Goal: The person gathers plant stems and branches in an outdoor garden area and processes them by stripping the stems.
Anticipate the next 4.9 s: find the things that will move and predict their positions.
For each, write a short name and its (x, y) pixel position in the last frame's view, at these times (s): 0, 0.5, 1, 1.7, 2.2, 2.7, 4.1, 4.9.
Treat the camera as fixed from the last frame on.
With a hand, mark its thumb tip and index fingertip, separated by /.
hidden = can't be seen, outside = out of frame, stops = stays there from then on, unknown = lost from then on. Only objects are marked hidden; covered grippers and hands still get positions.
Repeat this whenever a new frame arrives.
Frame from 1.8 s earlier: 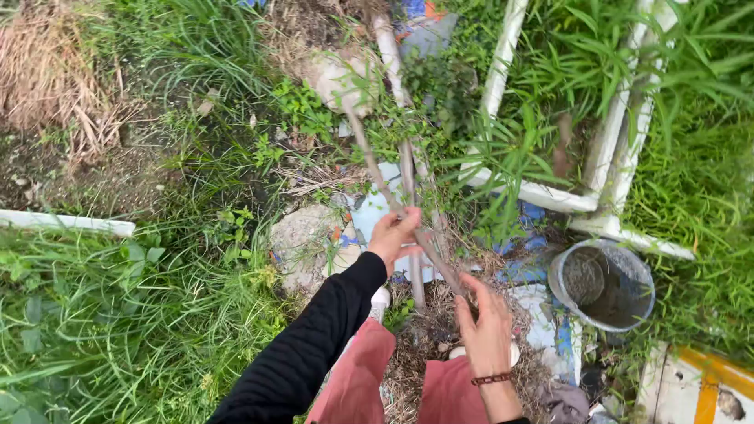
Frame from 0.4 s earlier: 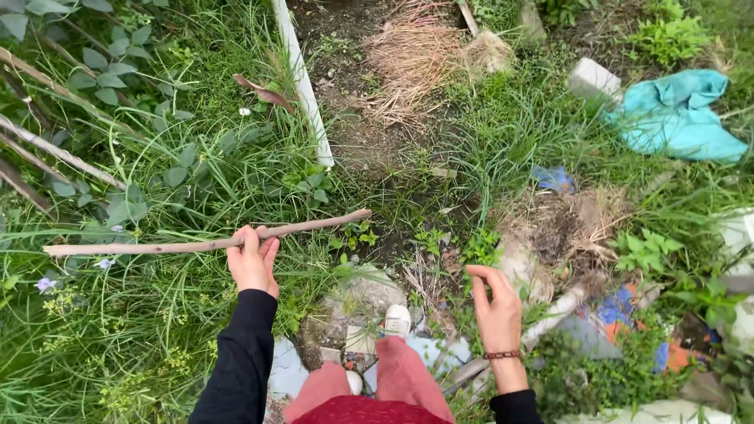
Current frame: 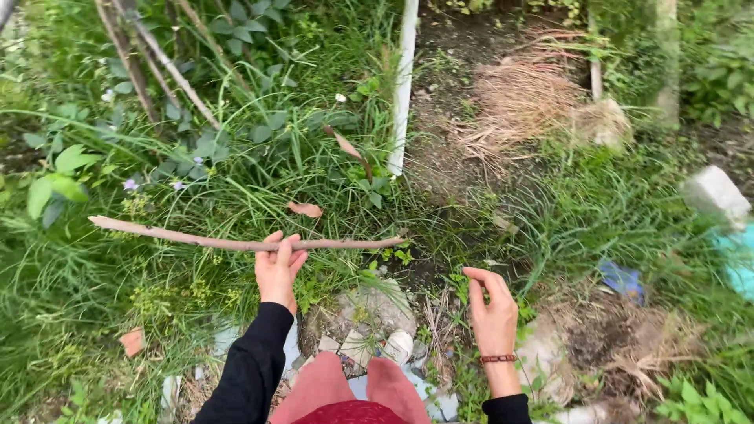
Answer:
long wooden stick: (247, 245) (235, 290) (173, 344) (88, 312) (152, 254) (359, 160) outside outside
left hand: (284, 243)/(280, 235) (264, 283)/(261, 274) (204, 330)/(199, 323) (114, 314)/(119, 301) (194, 256)/(189, 250) (387, 171)/(379, 165) outside outside
right hand: (473, 282)/(470, 270) (368, 265)/(365, 245) (284, 303)/(282, 295) (187, 330)/(191, 317) (307, 283)/(301, 260) (491, 254)/(493, 241) outside (583, 5)/(582, 6)

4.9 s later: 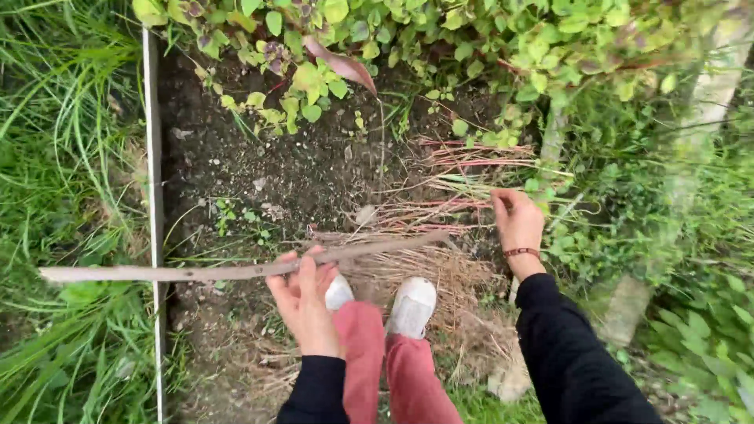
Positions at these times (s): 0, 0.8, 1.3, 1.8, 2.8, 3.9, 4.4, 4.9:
long wooden stick: (250, 271) (294, 241) (252, 260) (31, 376) outside outside outside outside
bunch of reddish plant stems with roots: (489, 157) (487, 167) (489, 179) (438, 181) outside hidden outside outside
left hand: (310, 257)/(297, 250) (334, 235)/(327, 231) (305, 248)/(296, 244) (136, 336)/(126, 327) outside outside outside outside
right hand: (498, 195)/(498, 192) (475, 168)/(476, 165) (466, 184)/(477, 184) (436, 192)/(433, 185) outside/(35, 124) unknown

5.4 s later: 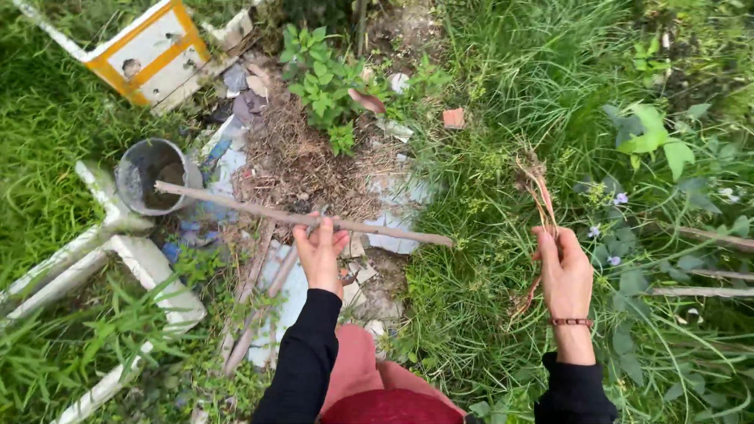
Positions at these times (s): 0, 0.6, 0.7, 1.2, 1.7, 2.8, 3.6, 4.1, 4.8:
long wooden stick: (304, 219) (381, 77) (387, 55) (468, 18) outside outside outside outside outside
bunch of reddish plant stems with roots: (548, 230) (606, 70) (617, 30) outside outside outside outside outside outside
left hand: (326, 223)/(317, 217) (413, 20)/(406, 18) outside outside outside outside outside outside outside
right hand: (543, 235)/(538, 233) (606, 51)/(599, 53) (615, 9)/(610, 14) outside outside outside outside outside outside

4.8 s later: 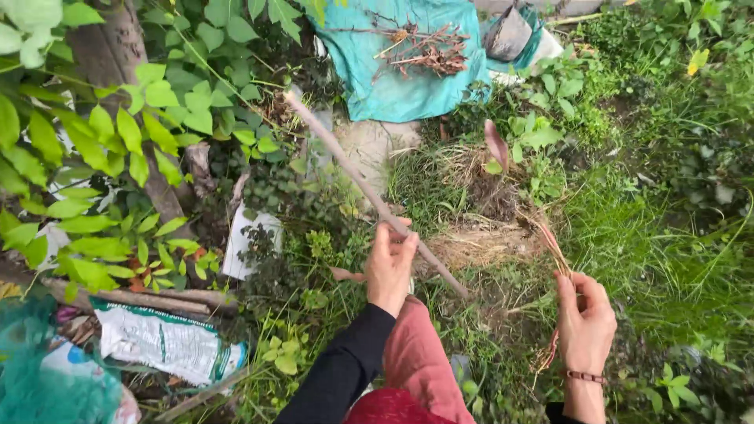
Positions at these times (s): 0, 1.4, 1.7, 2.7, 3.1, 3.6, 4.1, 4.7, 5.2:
long wooden stick: (371, 196) outside outside (426, 23) (426, 23) hidden hidden hidden hidden
bunch of reddish plant stems with roots: (562, 269) outside outside hidden hidden hidden hidden hidden hidden
left hand: (412, 236)/(403, 222) outside outside outside outside (554, 110)/(578, 115) (531, 214)/(558, 227) outside outside
right hand: (561, 278)/(565, 279) outside outside outside (548, 50)/(544, 69) (530, 125)/(542, 135) (429, 250)/(436, 265) outside outside

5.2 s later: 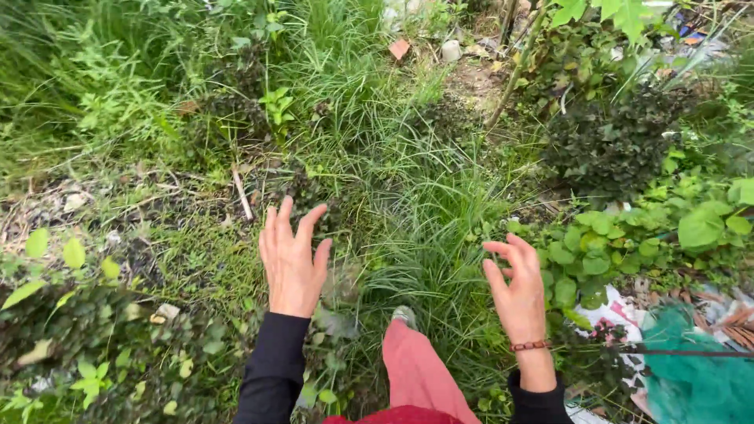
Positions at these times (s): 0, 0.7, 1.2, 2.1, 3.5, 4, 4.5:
left hand: (327, 241)/(321, 207) (361, 59)/(354, 31) outside outside outside outside outside
right hand: (489, 265)/(490, 248) (466, 72)/(466, 60) outside outside outside outside outside

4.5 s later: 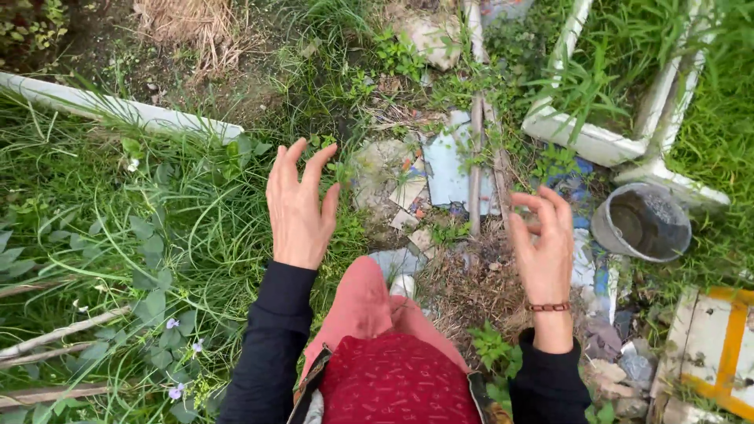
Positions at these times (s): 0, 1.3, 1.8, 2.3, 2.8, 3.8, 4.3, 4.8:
left hand: (335, 186)/(327, 147) outside outside outside outside outside outside outside
right hand: (513, 213)/(519, 195) outside outside outside outside outside outside outside

